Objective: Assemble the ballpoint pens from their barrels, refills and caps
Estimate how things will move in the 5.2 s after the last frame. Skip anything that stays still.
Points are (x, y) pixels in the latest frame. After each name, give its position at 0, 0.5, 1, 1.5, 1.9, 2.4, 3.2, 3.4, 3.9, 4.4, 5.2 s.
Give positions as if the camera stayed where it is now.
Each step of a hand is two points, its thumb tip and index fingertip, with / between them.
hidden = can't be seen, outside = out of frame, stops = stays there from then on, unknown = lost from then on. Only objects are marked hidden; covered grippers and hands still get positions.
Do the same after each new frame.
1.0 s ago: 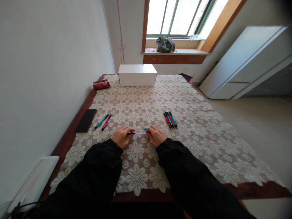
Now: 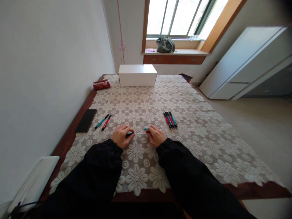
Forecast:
right hand: (148, 133)/(146, 135) (147, 134)/(145, 136) (146, 135)/(144, 136) (144, 135)/(143, 137) (145, 135)/(144, 136) (148, 134)/(147, 133) (147, 134)/(146, 135) (150, 130)/(147, 130) (152, 130)/(150, 130) (154, 131)/(149, 132) (150, 133)/(146, 134)

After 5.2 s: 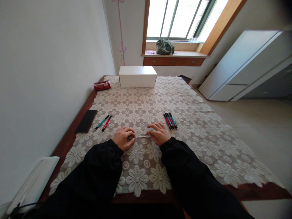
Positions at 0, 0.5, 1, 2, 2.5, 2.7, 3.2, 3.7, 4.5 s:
right hand: (150, 133)/(146, 135) (150, 133)/(148, 134) (150, 133)/(149, 134) (151, 132)/(151, 134) (148, 136)/(147, 136) (148, 137)/(147, 137) (147, 137)/(146, 138) (147, 137)/(146, 137) (145, 138)/(145, 139)

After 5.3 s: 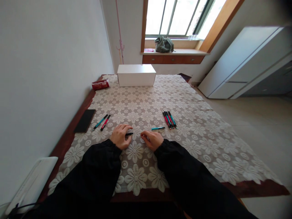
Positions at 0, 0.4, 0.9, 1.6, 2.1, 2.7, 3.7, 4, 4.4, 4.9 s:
black pen grip section: (129, 134) (130, 134) (132, 135) (133, 135) (134, 137) (134, 137) (132, 135) stops
left hand: (130, 137)/(133, 130) (131, 136)/(133, 135) (132, 138)/(135, 136) stops
right hand: (142, 138)/(141, 137) (142, 137)/(142, 137) (142, 138)/(141, 137) (141, 139)/(140, 138) (141, 139)/(139, 137) (140, 139)/(138, 133) (153, 131)/(151, 131) (150, 133)/(149, 134) (147, 135)/(145, 135) (146, 134)/(145, 134)

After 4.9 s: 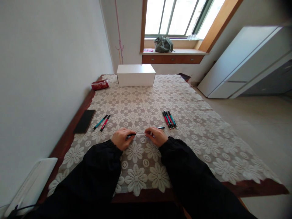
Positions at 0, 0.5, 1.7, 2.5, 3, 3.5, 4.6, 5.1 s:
teal pen barrel: (160, 128) (160, 128) (160, 128) (160, 128) (145, 136) (143, 137) (153, 129) (151, 128)
left hand: (134, 137)/(136, 135) (135, 138)/(138, 136) (131, 135)/(133, 133) (139, 140)/(139, 141) (138, 138)/(138, 138) (138, 139)/(139, 140) (132, 136)/(133, 133) (132, 134)/(133, 133)
right hand: (146, 134)/(145, 134) (145, 135)/(145, 136) (145, 134)/(145, 136) (146, 136)/(144, 136) (144, 136)/(143, 136) (142, 139)/(141, 138) (155, 126)/(153, 125) (154, 126)/(153, 125)

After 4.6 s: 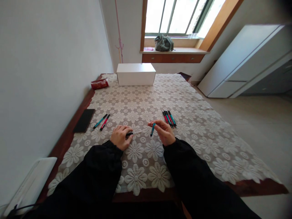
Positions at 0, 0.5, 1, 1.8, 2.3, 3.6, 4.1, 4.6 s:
black pen grip section: (130, 133) (130, 132) (130, 133) (134, 139) (134, 138) stops
teal pen barrel: (153, 129) (151, 128) (149, 131) (143, 138) stops
left hand: (132, 136)/(133, 133) (132, 134)/(133, 133) (133, 134)/(134, 133) (138, 140)/(138, 137) (138, 140)/(138, 139) (138, 139)/(137, 138) stops
right hand: (155, 126)/(153, 125) (154, 126)/(153, 125) (147, 132)/(145, 131) (141, 139)/(139, 138) stops

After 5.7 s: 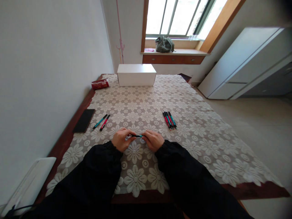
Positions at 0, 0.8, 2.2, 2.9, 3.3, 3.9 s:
black pen grip section: (135, 136) (136, 136) (136, 137) (136, 136) (136, 134) (133, 130)
teal pen barrel: (142, 136) (142, 137) (142, 137) (142, 137) (144, 135) (144, 130)
left hand: (135, 138)/(136, 136) (136, 139)/(135, 137) (135, 138)/(135, 137) (135, 137)/(135, 137) (135, 136)/(134, 135) (132, 132)/(131, 132)
right hand: (142, 138)/(141, 137) (142, 138)/(143, 139) (142, 137)/(143, 139) (142, 138)/(144, 140) (143, 136)/(144, 135) (147, 132)/(146, 130)

